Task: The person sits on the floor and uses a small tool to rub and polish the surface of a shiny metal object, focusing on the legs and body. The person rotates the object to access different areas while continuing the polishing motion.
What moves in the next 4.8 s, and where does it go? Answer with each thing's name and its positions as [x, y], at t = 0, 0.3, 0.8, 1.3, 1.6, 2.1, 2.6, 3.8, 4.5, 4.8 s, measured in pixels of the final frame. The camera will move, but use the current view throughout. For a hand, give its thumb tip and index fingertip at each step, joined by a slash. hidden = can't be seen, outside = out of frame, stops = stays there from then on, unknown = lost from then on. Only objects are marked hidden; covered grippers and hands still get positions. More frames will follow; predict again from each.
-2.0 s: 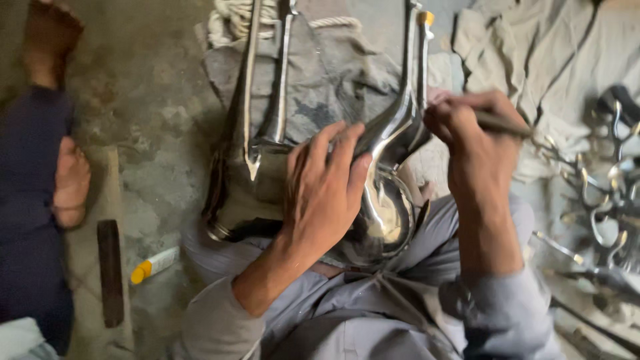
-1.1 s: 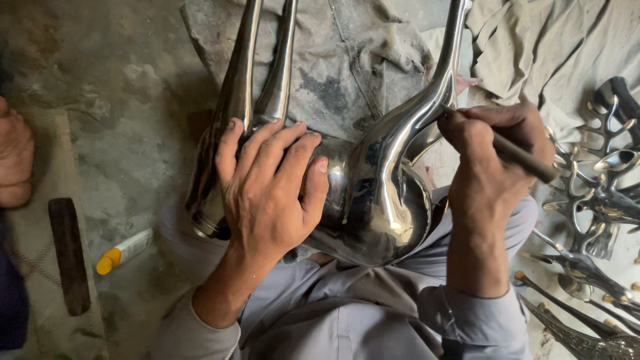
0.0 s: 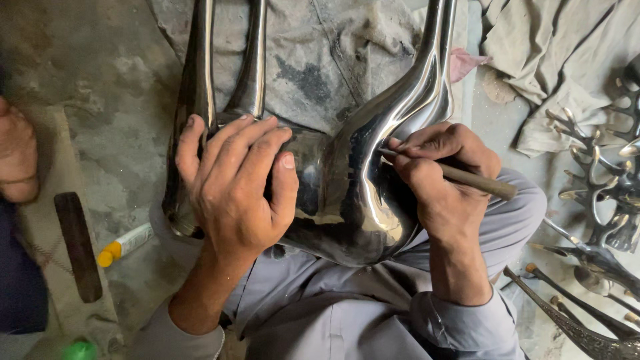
shiny metal deer body: [305, 185] [305, 185] [302, 188] [291, 203] [286, 175] [282, 159] [327, 137] [236, 141] [221, 134] [210, 141]
small dark-handled polishing tool: [452, 173] [450, 178] [457, 176] [460, 145] [438, 173] [411, 208] [393, 232] [253, 110] [269, 125] [260, 143]
left hand: [287, 154]/[285, 132] [286, 153]/[285, 132] [286, 154]/[285, 133] [259, 165]/[256, 144] [301, 253]/[296, 247] [263, 236]/[275, 231] [180, 136]/[232, 110] [231, 185]/[215, 149] [219, 189]/[220, 146] [207, 191]/[216, 150]
right hand: [408, 157]/[416, 160] [405, 167]/[412, 166] [418, 164]/[419, 173] [407, 87]/[421, 45] [335, 124]/[362, 96] [396, 162]/[424, 161] [403, 198]/[390, 210] [235, 129]/[240, 110] [259, 129]/[257, 123] [255, 145]/[252, 140]

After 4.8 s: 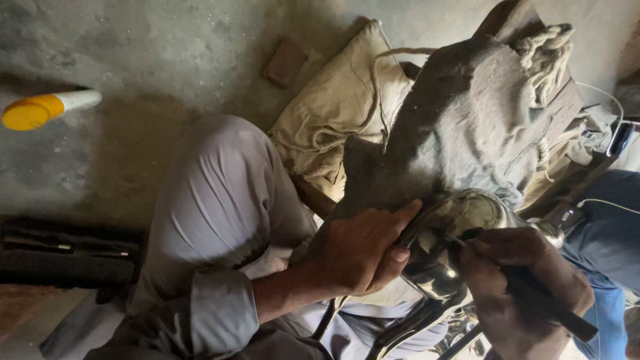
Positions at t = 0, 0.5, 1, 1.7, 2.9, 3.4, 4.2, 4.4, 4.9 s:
shiny metal deer body: [475, 235] [475, 232] [477, 234] [472, 241] [502, 264] [502, 265] [502, 266] [501, 262] [499, 260]
small dark-handled polishing tool: [527, 288] [520, 301] [522, 325] [516, 345] [489, 343] [489, 347] [513, 342] [510, 332] [510, 336]
left hand: [406, 248]/[414, 205] [409, 252]/[414, 205] [411, 251]/[414, 204] [411, 251]/[415, 205] [402, 240]/[411, 200] [400, 239]/[409, 200] [400, 237]/[409, 202] [400, 236]/[408, 199] [402, 241]/[408, 203]
right hand: [472, 251]/[486, 255] [464, 259]/[482, 264] [456, 279]/[467, 292] [451, 312]/[462, 306] [465, 307]/[474, 309] [457, 299]/[465, 314] [470, 309]/[480, 308] [472, 291]/[477, 295] [478, 290]/[480, 307]

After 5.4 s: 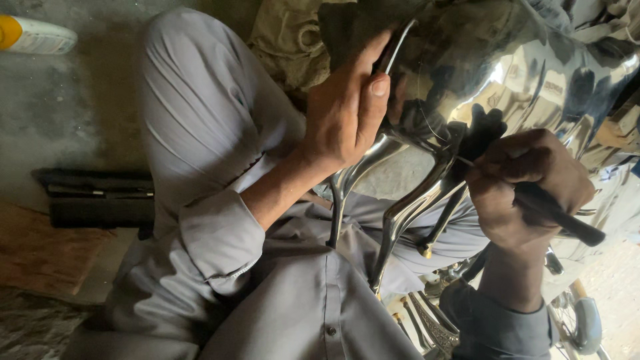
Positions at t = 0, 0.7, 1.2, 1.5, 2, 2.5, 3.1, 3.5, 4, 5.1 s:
shiny metal deer body: [515, 72] [525, 81] [521, 78] [520, 81] [518, 85] [514, 90] [521, 80] [513, 75] [517, 74] [511, 76]
small dark-handled polishing tool: [533, 200] [548, 195] [551, 177] [554, 187] [534, 201] [517, 218] [546, 203] [547, 167] [542, 197] [519, 194]
right hand: [483, 163]/[496, 176] [499, 161]/[509, 163] [488, 152]/[505, 148] [492, 152]/[501, 159] [485, 165]/[495, 176] [475, 184]/[483, 192] [501, 166]/[499, 159] [480, 140]/[499, 143] [501, 164]/[500, 160] [485, 142]/[494, 160]

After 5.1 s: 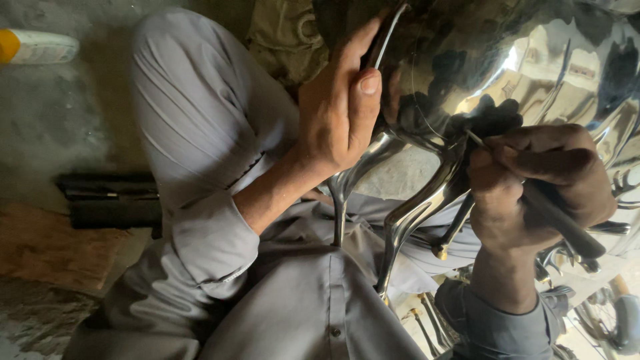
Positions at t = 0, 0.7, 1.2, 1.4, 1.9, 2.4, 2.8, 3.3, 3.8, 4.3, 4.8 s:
shiny metal deer body: [525, 62] [539, 64] [538, 100] [534, 129] [516, 190] [478, 136] [470, 124] [466, 126] [467, 122] [464, 118] [452, 119]
small dark-handled polishing tool: [537, 198] [598, 208] [526, 252] [538, 274] [574, 338] [578, 163] [588, 157] [594, 160] [565, 183] [522, 221] [506, 249]
left hand: [371, 81]/[370, 27] [374, 73]/[374, 16] [395, 51]/outside [418, 32]/outside [408, 136]/[414, 86] [399, 137]/[403, 92] [406, 144]/[404, 86] [406, 147]/[408, 83] [407, 147]/[410, 84] [406, 144]/[412, 84] [413, 144]/[412, 82]
right hand: [496, 139]/[509, 159] [562, 174]/[567, 156] [569, 223]/[529, 231] [526, 248]/[492, 252] [578, 306]/[556, 267] [508, 122]/[535, 111] [525, 112]/[533, 115] [529, 114]/[526, 118] [492, 140]/[501, 145] [450, 167]/[473, 170] [454, 182]/[458, 191]

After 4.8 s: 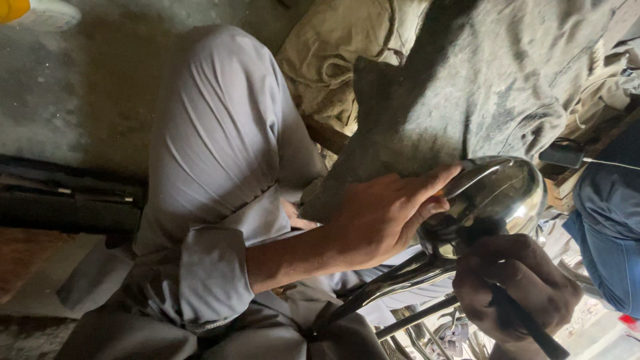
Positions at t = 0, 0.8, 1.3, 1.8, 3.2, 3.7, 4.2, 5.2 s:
shiny metal deer body: [487, 202] [488, 203] [505, 223] [506, 223] [492, 211] [489, 208] [492, 208] [497, 201]
small dark-handled polishing tool: [515, 315] [513, 320] [483, 326] [470, 325] [585, 253] [597, 254] [585, 264] [566, 276]
left hand: [444, 212]/[458, 164] [442, 211]/[454, 163] [436, 202]/[453, 162] [433, 203]/[451, 161] [421, 208]/[445, 166] [421, 216]/[442, 170] [426, 217]/[447, 168] [431, 216]/[451, 163]
right hand: [472, 250]/[475, 259] [470, 270]/[475, 273] [464, 281]/[479, 288] [465, 272]/[467, 283] [552, 210]/[553, 211] [559, 206]/[550, 211] [539, 216]/[540, 225] [516, 230]/[523, 237]

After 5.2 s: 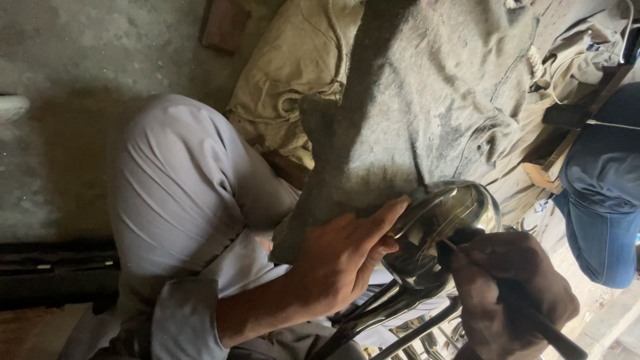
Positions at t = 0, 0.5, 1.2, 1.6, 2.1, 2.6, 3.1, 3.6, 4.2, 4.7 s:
shiny metal deer body: [448, 230] [448, 229] [450, 227] [451, 229] [453, 233] [458, 239] [471, 256] [472, 251] [479, 264] [479, 261]
small dark-handled polishing tool: [518, 303] [510, 321] [499, 333] [494, 342] [497, 349] [504, 343] [472, 345] [462, 336] [493, 349] [481, 356]
left hand: [390, 250]/[399, 198] [393, 250]/[400, 198] [394, 250]/[401, 198] [394, 244]/[401, 196] [395, 241]/[400, 197] [389, 233]/[396, 197] [390, 230]/[398, 187] [390, 230]/[394, 191] [387, 230]/[391, 191] [383, 228]/[388, 185]
right hand: [468, 258]/[475, 265] [452, 270]/[469, 273] [444, 288]/[452, 286] [432, 295]/[444, 295] [428, 310]/[442, 308] [448, 334]/[462, 320] [443, 311]/[452, 309] [435, 295]/[444, 300] [475, 324]/[482, 331] [465, 334]/[470, 338]

